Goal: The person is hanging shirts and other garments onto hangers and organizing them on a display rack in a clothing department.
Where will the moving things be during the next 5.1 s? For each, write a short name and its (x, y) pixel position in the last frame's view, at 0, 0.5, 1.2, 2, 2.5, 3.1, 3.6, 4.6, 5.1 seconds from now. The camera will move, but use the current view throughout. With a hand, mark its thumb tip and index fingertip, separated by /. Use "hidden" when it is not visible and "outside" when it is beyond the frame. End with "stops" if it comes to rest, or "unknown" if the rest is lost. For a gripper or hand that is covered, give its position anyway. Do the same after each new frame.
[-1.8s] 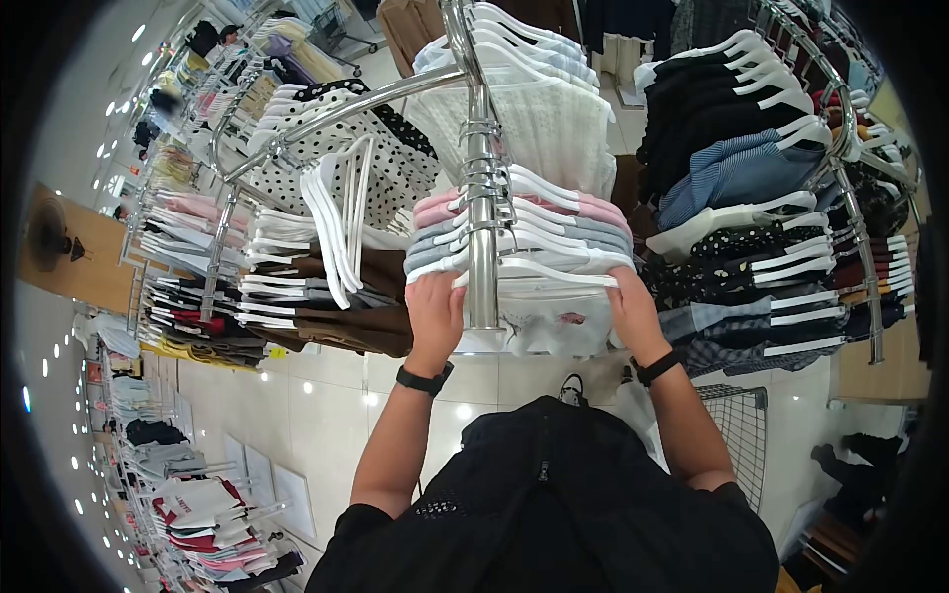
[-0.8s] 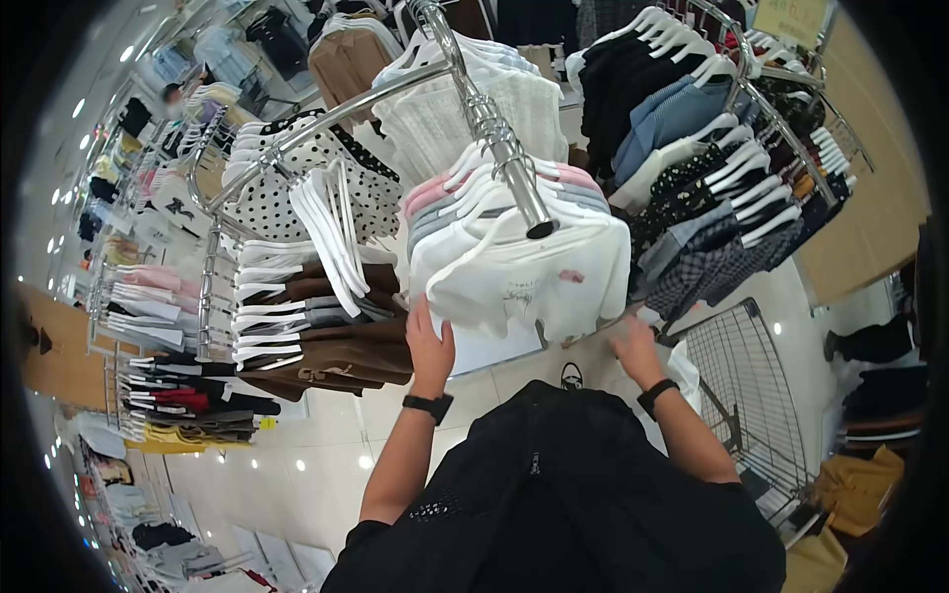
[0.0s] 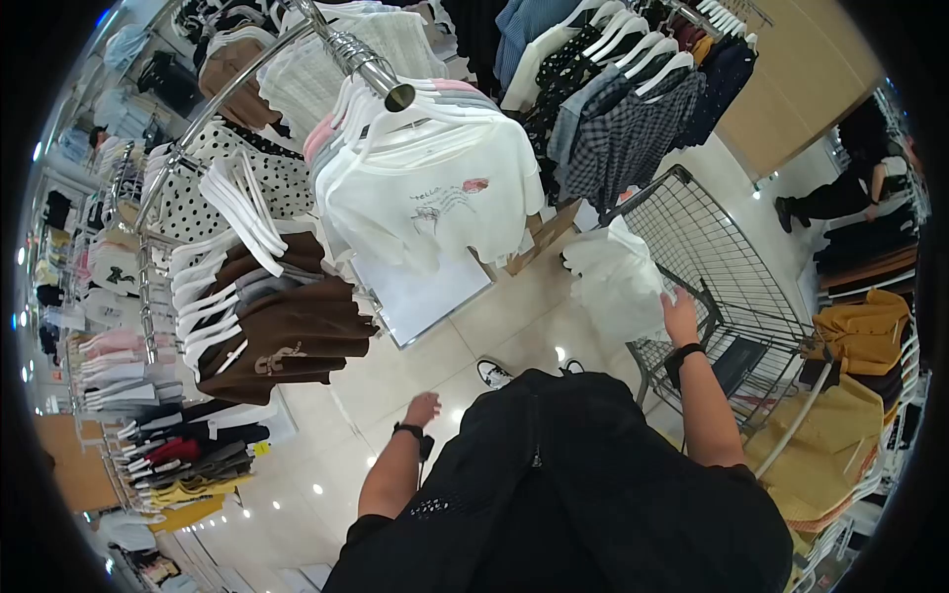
white T-shirt with pink flower print: (617, 279) (640, 289) (657, 351) (599, 399) (487, 432) (375, 402) (304, 368) (273, 394) (314, 421)
white plastic hanger: hidden hidden hidden hidden hidden hidden (244, 198) (316, 219) (335, 288)
left hand: (434, 391)/(439, 393) (532, 406)/(532, 403) (617, 358)/(623, 338) (585, 428)/(570, 395) (484, 431)/(480, 428) (369, 420)/(366, 420) (298, 380)/(306, 388) (235, 383)/(254, 373) (293, 403)/(310, 401)
right hand: (666, 291)/(676, 283) (670, 287)/(669, 283) (663, 372)/(661, 349) (595, 421)/(590, 408) (501, 425)/(494, 415) (390, 352)/(386, 344) (256, 220)/(262, 216) (330, 259)/(327, 248) (333, 308)/(335, 299)

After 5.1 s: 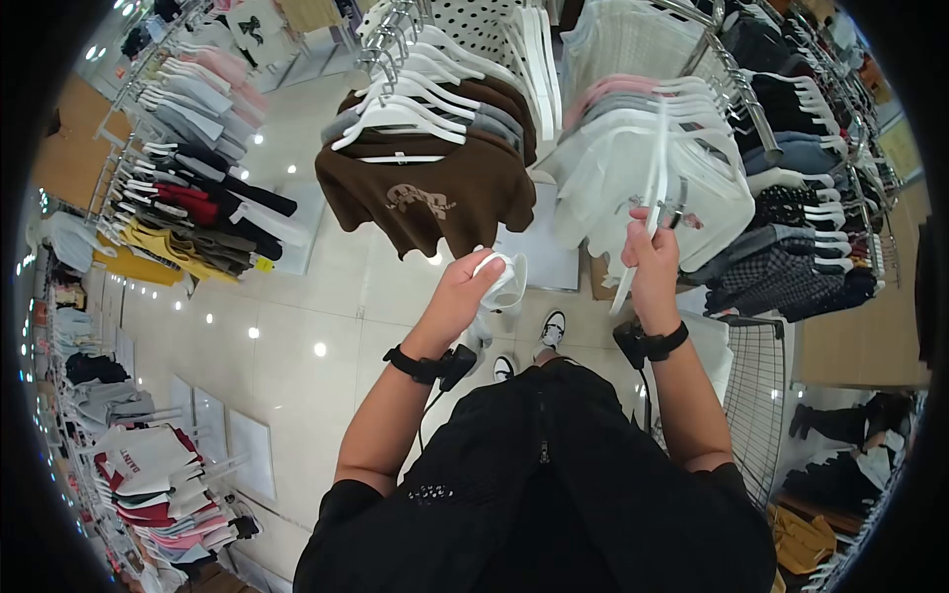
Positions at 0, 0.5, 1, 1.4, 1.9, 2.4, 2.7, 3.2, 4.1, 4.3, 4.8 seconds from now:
white T-shirt with pink flower print: (498, 288) (588, 331) (643, 384) (674, 391) (666, 365) (645, 329) (621, 328) (615, 322) (702, 228) (698, 220) (695, 211)
white plastic hanger: (649, 208) (717, 341) (677, 357) (723, 395) (735, 361) (701, 322) (677, 286) (668, 280) (744, 183) (738, 178) (734, 162)
left hand: (499, 255)/(510, 267) (604, 304)/(609, 319) (649, 344)/(643, 350) (681, 387)/(675, 379) (628, 341)/(628, 318) (614, 313)/(617, 302) (585, 282)/(583, 271) (575, 271)/(575, 264) (663, 197)/(664, 185) (659, 188)/(659, 175) (651, 169)/(655, 144)
right hand: (635, 218)/(631, 212) (739, 269)/(704, 291) (726, 335)/(702, 345) (682, 386)/(684, 376) (721, 340)/(718, 340) (693, 306)/(691, 308) (699, 323)/(697, 309) (694, 329)/(695, 318) (751, 224)/(754, 216) (745, 213)/(748, 203) (745, 203)/(746, 188)

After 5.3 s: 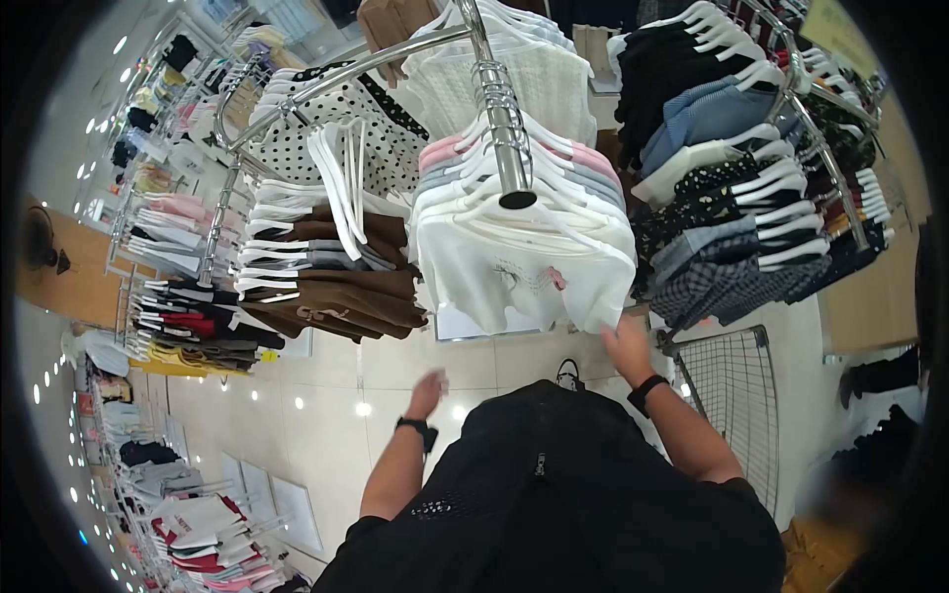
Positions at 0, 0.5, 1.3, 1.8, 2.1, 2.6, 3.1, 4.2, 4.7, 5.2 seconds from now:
white T-shirt with dark bow print: (649, 390) (649, 390) (652, 415) (646, 409) (646, 411) (645, 408) (646, 412) (663, 438) (614, 471) (507, 493)
left hand: (440, 380)/(442, 375) (442, 464)/(446, 461) (481, 476)/(483, 476) (501, 507)/(502, 500) (495, 506)/(496, 500) (483, 507)/(485, 501) (487, 505)/(488, 500) (515, 497)/(516, 494) (573, 495)/(589, 485) (479, 549)/(494, 520)
right hand: (605, 327)/(611, 314) (579, 452)/(586, 447) (687, 427)/(682, 425) (676, 405)/(676, 400) (680, 403)/(677, 403) (676, 399)/(675, 400) (676, 405)/(676, 406) (659, 444)/(665, 442) (598, 531)/(603, 526) (545, 526)/(536, 483)

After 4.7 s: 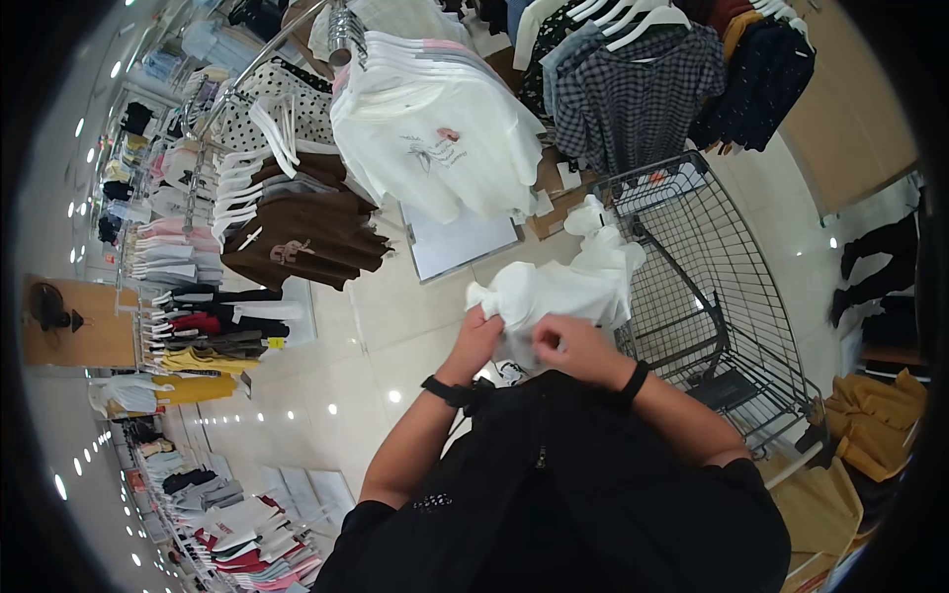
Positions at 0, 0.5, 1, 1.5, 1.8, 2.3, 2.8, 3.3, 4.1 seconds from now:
white T-shirt with dark bow print: (552, 294) (411, 323) (340, 312) (333, 320) (321, 351) (338, 345) (357, 318) (347, 244) (318, 248)
left hand: (505, 319)/(521, 307) (355, 326)/(379, 306) (270, 319)/(287, 298) (309, 333)/(311, 324) (304, 334)/(296, 299) (296, 340)/(295, 339) (330, 338)/(336, 333) (336, 275)/(341, 270) (318, 271)/(319, 268)
right hand: (538, 352)/(542, 345) (462, 339)/(448, 299) (405, 301)/(401, 288) (314, 293)/(315, 282) (310, 320)/(309, 313) (391, 317)/(391, 303) (391, 313)/(407, 301) (329, 189)/(331, 193) (282, 133)/(289, 130)

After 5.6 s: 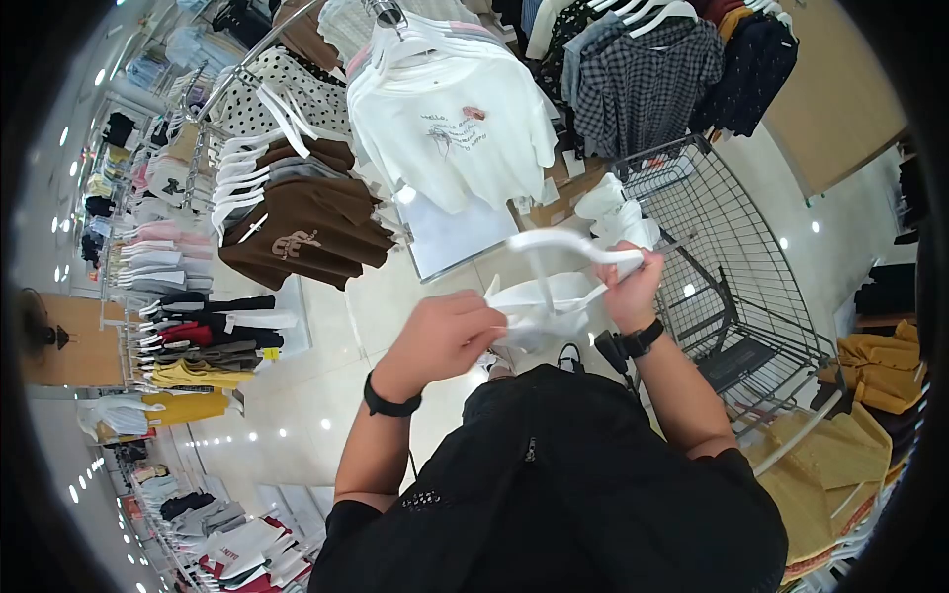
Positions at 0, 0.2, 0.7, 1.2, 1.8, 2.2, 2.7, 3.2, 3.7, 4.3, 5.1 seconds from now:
white T-shirt with dark bow print: (541, 311) (536, 320) (508, 324) (433, 301) (470, 207) (476, 148) (449, 142) (472, 134) (462, 145) stops
white plastic hanger: (571, 256) (542, 302) (486, 304) (374, 274) (402, 126) (414, 71) (422, 71) (422, 68) (415, 65) stops
white plastic hanger: hidden hidden hidden hidden hidden hidden (285, 102) (284, 92) (276, 91) (262, 117) (406, 280)
white ruffled T-shirt: (620, 219) (620, 219) (620, 219) (620, 219) (620, 219) (620, 219) (620, 219) (620, 219) (620, 219) (620, 219) (622, 252)
left hand: (500, 333)/(498, 329) (463, 337)/(461, 331) (448, 329)/(444, 321) (372, 296)/(370, 287) (362, 179)/(361, 166) (378, 123)/(378, 115) (312, 121)/(290, 124) (313, 107)/(301, 116) (261, 119)/(273, 123) (252, 172)/(264, 179) (417, 358)/(430, 365)
right hand: (645, 241)/(622, 267) (633, 257)/(606, 281) (466, 312)/(488, 305) (386, 268)/(406, 263) (452, 137)/(475, 139) (456, 72)/(474, 67) (457, 81)/(459, 69) (490, 95)/(491, 74) (482, 189)/(487, 175) (540, 307)/(545, 301) (648, 234)/(643, 237)

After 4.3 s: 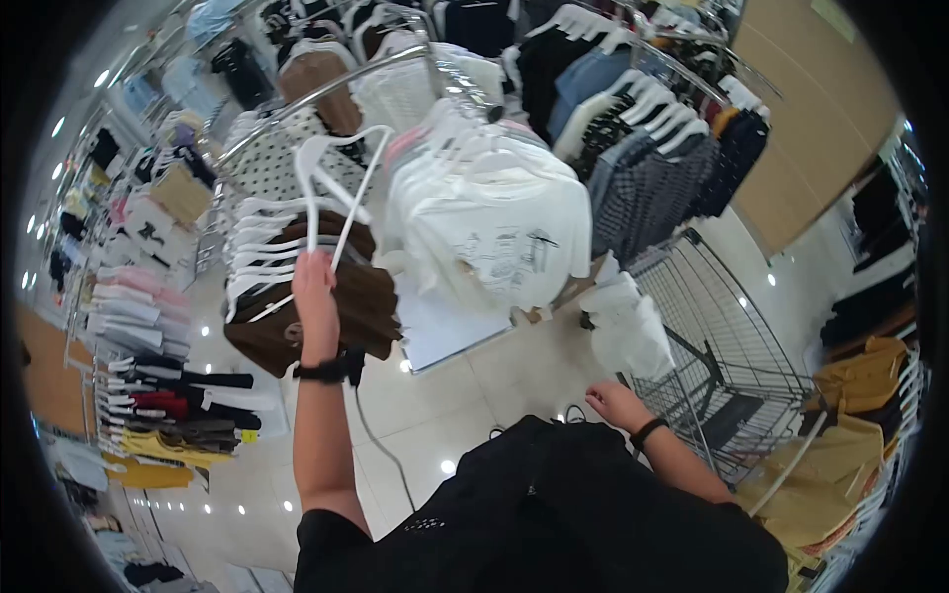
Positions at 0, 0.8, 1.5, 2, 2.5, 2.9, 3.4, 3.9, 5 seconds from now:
white plastic hanger: (335, 185) (478, 381) (514, 386) (544, 390) (497, 405) (532, 410) (588, 308) (498, 398) (642, 384)
white ruffled T-shirt: (629, 329) (633, 338) (620, 342) (559, 419) (484, 459) (432, 458) (431, 445) (474, 443) (632, 402)
left hand: (315, 249)/(328, 260) (497, 455)/(507, 460) (576, 375)/(577, 363) (559, 426)/(559, 406) (463, 461)/(478, 438) (402, 448)/(411, 426) (409, 427)/(423, 425) (412, 405)/(422, 402) (554, 396)/(552, 396)
right hand: (589, 396)/(591, 391) (657, 322)/(651, 325) (635, 408)/(634, 408) (591, 393)/(584, 387) (538, 377)/(534, 342) (613, 325)/(586, 347) (671, 308)/(631, 330) (568, 381)/(551, 396) (666, 367)/(664, 369)

